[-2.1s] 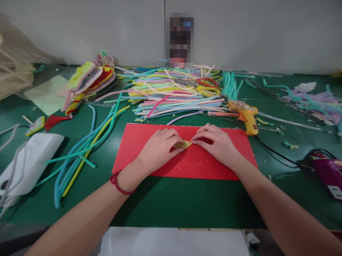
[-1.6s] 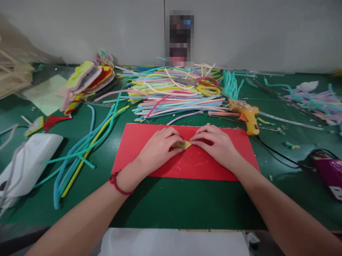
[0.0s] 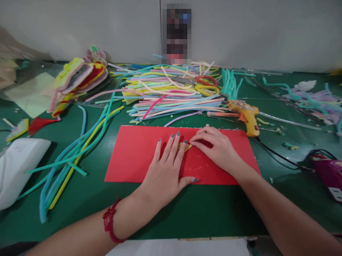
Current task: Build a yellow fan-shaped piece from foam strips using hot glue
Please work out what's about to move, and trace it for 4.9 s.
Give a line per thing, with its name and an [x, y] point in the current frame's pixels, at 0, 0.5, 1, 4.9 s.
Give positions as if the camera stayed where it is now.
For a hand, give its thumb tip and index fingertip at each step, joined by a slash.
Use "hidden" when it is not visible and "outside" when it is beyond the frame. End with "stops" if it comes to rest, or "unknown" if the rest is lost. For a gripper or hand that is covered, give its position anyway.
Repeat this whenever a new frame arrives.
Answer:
yellow fan-shaped piece: [185, 147] [185, 147] [186, 148] [181, 156]
right hand: [194, 141]/[191, 143] [194, 142]/[189, 144] [195, 142]/[188, 146] [207, 73]/[194, 86]

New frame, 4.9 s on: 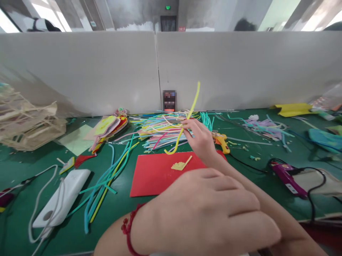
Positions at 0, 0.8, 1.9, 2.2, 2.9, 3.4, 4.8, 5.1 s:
bright yellow strip: [188, 118] [194, 157] [192, 154] [193, 155] [195, 172] [209, 176] hidden hidden
left hand: [246, 235]/[248, 232] [179, 175]/[179, 175] [173, 169]/[173, 172] [181, 181]/[181, 183] [166, 162]/[169, 162] [170, 166]/[172, 167] [170, 139]/[169, 132] [170, 139]/[169, 135]
right hand: [184, 128]/[180, 132] [197, 158]/[193, 160] [195, 153]/[192, 152] [195, 150]/[195, 148] [189, 164]/[187, 163] [194, 166]/[191, 162] [176, 126]/[173, 128] [170, 127]/[164, 127]

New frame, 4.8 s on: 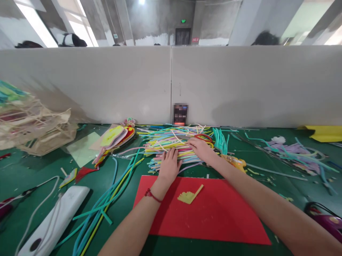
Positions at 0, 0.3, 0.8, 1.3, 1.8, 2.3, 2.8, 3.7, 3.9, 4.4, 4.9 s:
bunch of yellow strips: [171, 144] [171, 144] [171, 144] [171, 144] [173, 137] [176, 137] [176, 143] stops
left hand: [180, 159]/[179, 150] [179, 159]/[179, 153] [180, 160]/[177, 153] [175, 156]/[171, 153] [174, 155]/[172, 150] [166, 149]/[167, 145] [167, 148]/[168, 145] [168, 153]/[170, 154] [164, 153]/[168, 149] [165, 154]/[169, 156] [167, 157]/[169, 157]
right hand: [188, 145]/[183, 146] [180, 143]/[174, 143] [176, 147]/[173, 141] [177, 143]/[176, 141] [178, 135]/[176, 131] [179, 137]/[179, 139] [178, 142]/[178, 143] [180, 147]/[179, 149] [179, 146]/[176, 148] [176, 150]/[174, 149] [177, 147]/[174, 148]

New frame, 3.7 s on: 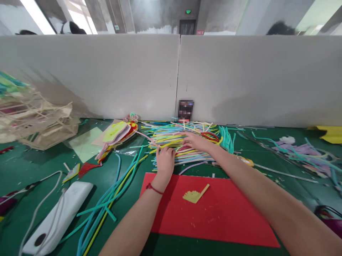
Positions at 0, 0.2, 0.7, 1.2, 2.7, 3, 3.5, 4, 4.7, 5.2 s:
bunch of yellow strips: [179, 142] [179, 141] [179, 140] [178, 140] [178, 143] [178, 144] [178, 145] [181, 133] [182, 125] [187, 121]
left hand: [172, 150]/[174, 151] [168, 150]/[171, 146] [169, 151]/[173, 153] [171, 154]/[173, 155] [173, 161]/[173, 156] stops
right hand: [184, 144]/[183, 147] [183, 144]/[180, 145] [180, 147]/[178, 146] [181, 144]/[178, 145] [179, 149]/[176, 148] [177, 151]/[177, 148] [174, 152]/[174, 147] [180, 139]/[180, 139] [178, 122]/[176, 126] [181, 122]/[178, 124]

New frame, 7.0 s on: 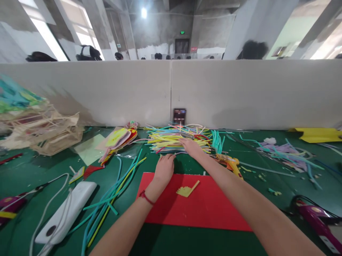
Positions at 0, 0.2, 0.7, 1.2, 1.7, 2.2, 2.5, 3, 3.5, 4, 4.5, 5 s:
pale yellow strip with hooked end: hidden hidden [184, 144] [188, 148] [201, 169] [205, 171] [203, 173] [216, 168] [230, 181] [196, 180] [203, 176] [210, 175]
left hand: [172, 161]/[176, 157] [171, 165]/[176, 162] [165, 169]/[169, 164] [165, 169]/[169, 166] [182, 183]/[180, 184] [187, 195]/[185, 189] [184, 183]/[182, 174] [183, 182]/[185, 182] [184, 183]/[188, 180] [181, 180]/[186, 178] [176, 176]/[181, 178] [185, 189]/[183, 186]
right hand: [180, 142]/[176, 141] [181, 145]/[179, 143] [183, 147]/[180, 146] [190, 144]/[187, 143] [205, 172]/[202, 172] [207, 173]/[202, 171] [208, 175]/[201, 174] [215, 169]/[211, 161] [231, 176]/[236, 166] [208, 186]/[194, 179] [208, 177]/[201, 173] [206, 174]/[203, 175]

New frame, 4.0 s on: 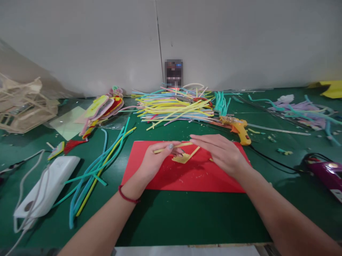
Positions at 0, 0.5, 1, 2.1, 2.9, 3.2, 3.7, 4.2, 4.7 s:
yellow fan-shaped piece: [182, 158] [182, 158] [185, 157] [185, 157] [182, 151] [183, 151] [180, 148] stops
pale yellow strip with hooked end: [192, 144] [202, 138] [211, 137] [216, 148] [219, 142] [219, 141] [216, 142] [207, 153] [207, 162]
left hand: [173, 145]/[180, 144] [167, 141]/[174, 144] [180, 156]/[178, 153] [180, 160]/[181, 158] [175, 151]/[178, 146] [178, 154]/[181, 148] [178, 151]/[177, 145] [166, 140]/[169, 142] [168, 146]/[170, 142]
right hand: [208, 149]/[190, 143] [208, 140]/[200, 135] [206, 137]/[201, 139] [200, 139]/[201, 141] [208, 134]/[208, 138] [210, 134]/[210, 137] [206, 136]/[205, 138] [194, 150]/[192, 152] [190, 161]/[190, 163]

